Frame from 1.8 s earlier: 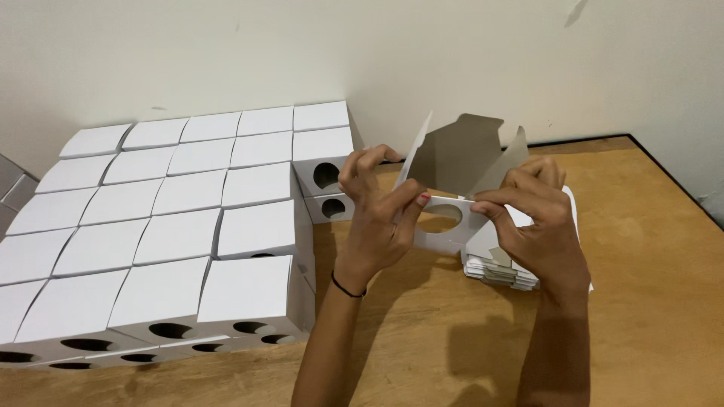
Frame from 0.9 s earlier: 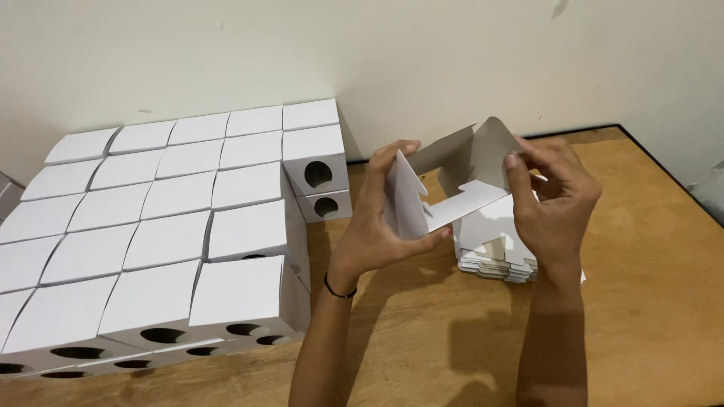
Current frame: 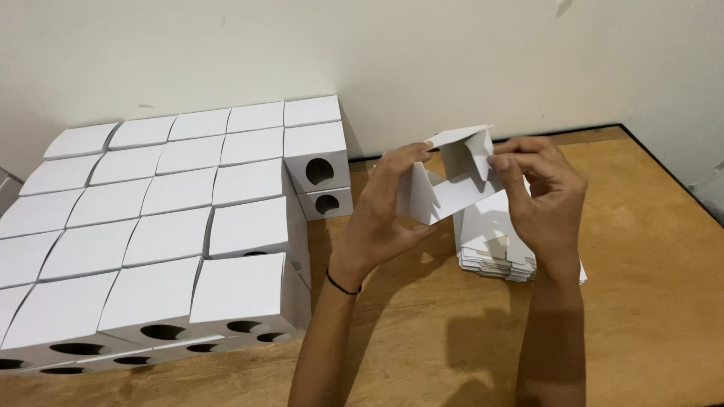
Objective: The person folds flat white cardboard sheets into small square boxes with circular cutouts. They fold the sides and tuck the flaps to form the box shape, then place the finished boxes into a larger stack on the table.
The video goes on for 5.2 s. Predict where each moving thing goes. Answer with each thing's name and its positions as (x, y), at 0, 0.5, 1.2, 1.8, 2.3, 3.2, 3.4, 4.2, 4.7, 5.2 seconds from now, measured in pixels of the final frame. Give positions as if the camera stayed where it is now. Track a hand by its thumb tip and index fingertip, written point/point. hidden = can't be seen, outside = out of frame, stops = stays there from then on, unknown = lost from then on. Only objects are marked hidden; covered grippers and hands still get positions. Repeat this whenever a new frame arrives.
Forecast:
white cardboard box with circular cutout: (450, 176) (455, 178) (463, 186) (447, 172) (449, 177) (491, 194) (478, 190) (470, 186) (463, 195) (475, 188)
left hand: (446, 220)/(429, 156) (455, 230)/(458, 175) (462, 235)/(465, 189) (425, 214)/(433, 172) (449, 223)/(423, 158) (447, 189)/(467, 173) (444, 182)/(419, 142) (414, 172)/(419, 136) (413, 170)/(420, 139) (432, 175)/(445, 172)
right hand: (497, 156)/(492, 157) (505, 155)/(494, 163) (520, 156)/(508, 146) (501, 160)/(489, 178) (504, 173)/(489, 181) (520, 162)/(524, 186) (507, 171)/(507, 177) (470, 179)/(473, 181) (469, 175)/(474, 178) (504, 167)/(510, 169)

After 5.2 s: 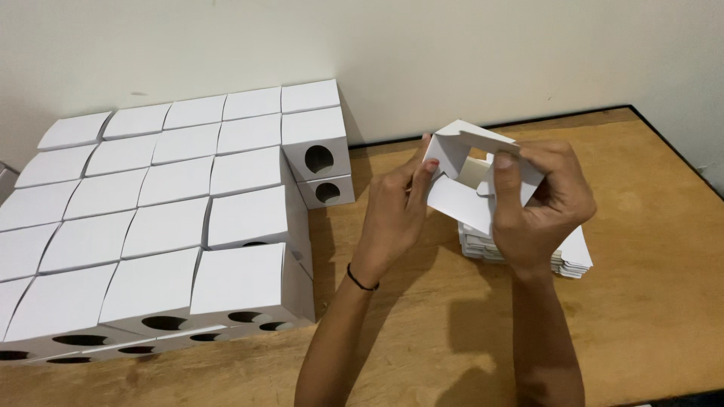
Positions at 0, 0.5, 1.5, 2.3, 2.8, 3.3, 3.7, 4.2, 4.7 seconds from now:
white cardboard box with circular cutout: (477, 176) (497, 165) (445, 124) (483, 134) (450, 139) (440, 136) (447, 154) (447, 147) (440, 150)
left hand: (432, 163)/(446, 160) (417, 158)/(416, 125) (423, 160)/(383, 124) (475, 188)/(440, 156) (418, 166)/(396, 131) (439, 171)/(409, 127) (436, 166)/(416, 126) (434, 164)/(405, 131) (430, 161)/(390, 138)
right hand: (508, 153)/(514, 156) (551, 147)/(550, 165) (464, 157)/(499, 111) (493, 139)/(551, 145) (507, 245)/(508, 112) (463, 191)/(489, 164) (470, 190)/(486, 165) (482, 176)/(499, 173) (462, 184)/(468, 165)

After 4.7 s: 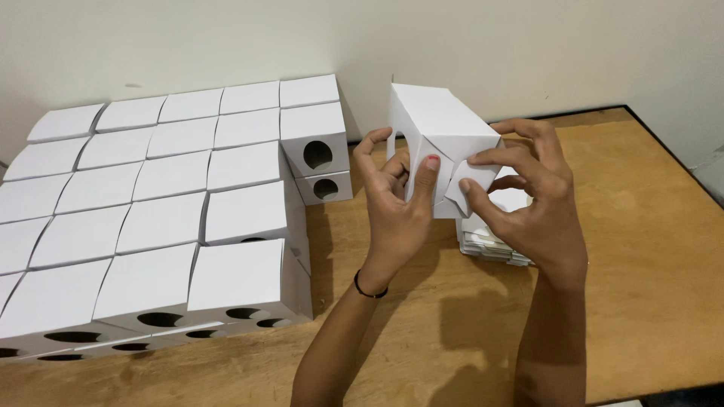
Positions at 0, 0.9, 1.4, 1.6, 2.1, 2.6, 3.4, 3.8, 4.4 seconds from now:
white cardboard box with circular cutout: (443, 147) (447, 160) (447, 158) (442, 156) (433, 143) (444, 143) (408, 133) (403, 130) (404, 124)
left hand: (433, 158)/(392, 134) (404, 158)/(408, 152) (399, 153)/(405, 151) (426, 155)/(404, 147) (459, 171)/(414, 129) (472, 181)/(428, 135) (443, 168)/(382, 140) (431, 164)/(367, 137) (416, 167)/(344, 126)
right hand: (465, 181)/(471, 162) (467, 193)/(470, 134) (453, 176)/(475, 126) (453, 172)/(476, 118) (477, 153)/(473, 106) (494, 149)/(493, 105) (465, 166)/(453, 127) (461, 175)/(458, 124) (489, 168)/(468, 112)

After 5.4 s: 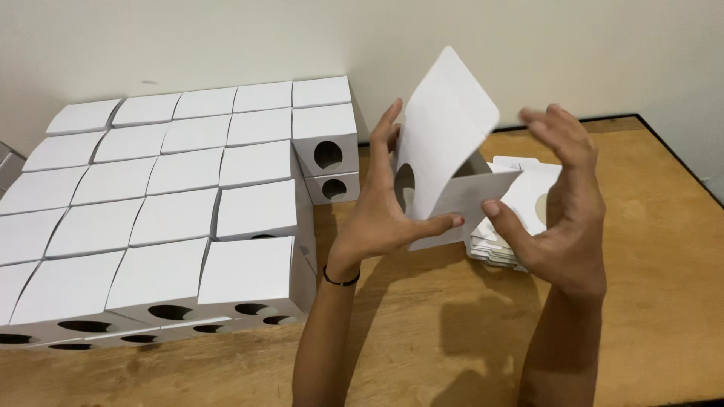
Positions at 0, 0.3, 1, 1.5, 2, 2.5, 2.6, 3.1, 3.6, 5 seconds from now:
white cardboard box with circular cutout: (447, 181) (453, 193) (447, 190) (442, 188) (437, 185) (447, 189) (447, 199) (456, 224) (461, 234) (444, 221)
left hand: (464, 219)/(396, 103) (472, 260)/(416, 116) (470, 231)/(388, 107) (465, 230)/(390, 108) (446, 218)/(369, 102) (435, 218)/(426, 138) (433, 223)/(432, 146) (440, 246)/(459, 168) (451, 251)/(481, 170) (419, 229)/(453, 170)
right hand: (488, 195)/(535, 127) (482, 209)/(470, 183) (461, 210)/(447, 210) (460, 203)/(460, 211) (478, 199)/(470, 200) (492, 186)/(496, 162) (510, 161)/(525, 132) (491, 198)/(478, 198) (484, 193)/(484, 185) (486, 209)/(538, 220)

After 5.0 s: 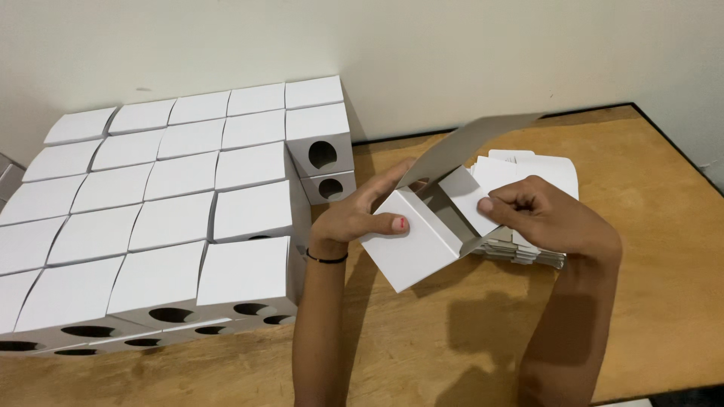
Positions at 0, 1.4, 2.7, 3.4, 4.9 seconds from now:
white cardboard box with circular cutout: (436, 215) (458, 216) (462, 193) (475, 187) (461, 187)
left hand: (409, 223)/(442, 165) (391, 194)/(417, 206) (426, 170)/(438, 150) (441, 181)/(440, 158) (433, 170)/(443, 170)
right hand: (478, 202)/(528, 211) (503, 256)/(480, 158) (489, 237)/(502, 175) (521, 163)/(507, 149) (488, 165)/(481, 173)

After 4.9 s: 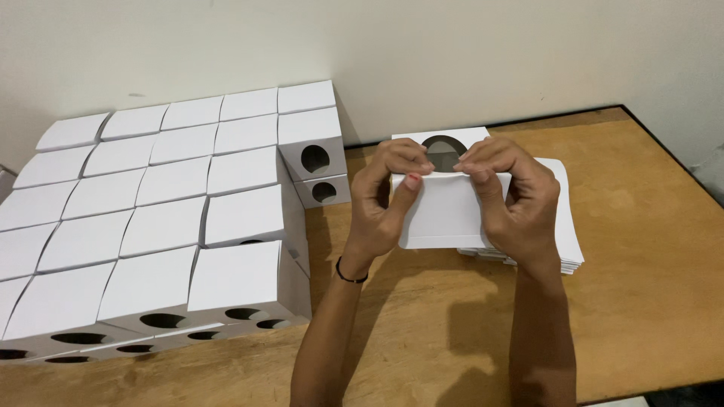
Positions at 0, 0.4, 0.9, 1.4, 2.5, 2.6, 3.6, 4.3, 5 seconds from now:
white cardboard box with circular cutout: (448, 190) (442, 189) (443, 193) (443, 192) (438, 197) (442, 197) (462, 179) (449, 197) (454, 190)
left hand: (420, 174)/(429, 174) (405, 167)/(414, 174) (394, 189)/(401, 196) (399, 197)/(409, 199) (380, 173)/(402, 176) (384, 177)/(412, 173) (447, 209)/(442, 150) (425, 176)/(435, 149) (431, 173)/(436, 155)
right hand: (474, 167)/(468, 176) (468, 172)/(468, 169) (459, 216)/(483, 208) (463, 215)/(491, 214) (485, 182)/(474, 177) (497, 173)/(480, 171) (506, 179)/(498, 133) (457, 196)/(446, 158) (449, 185)/(450, 162)

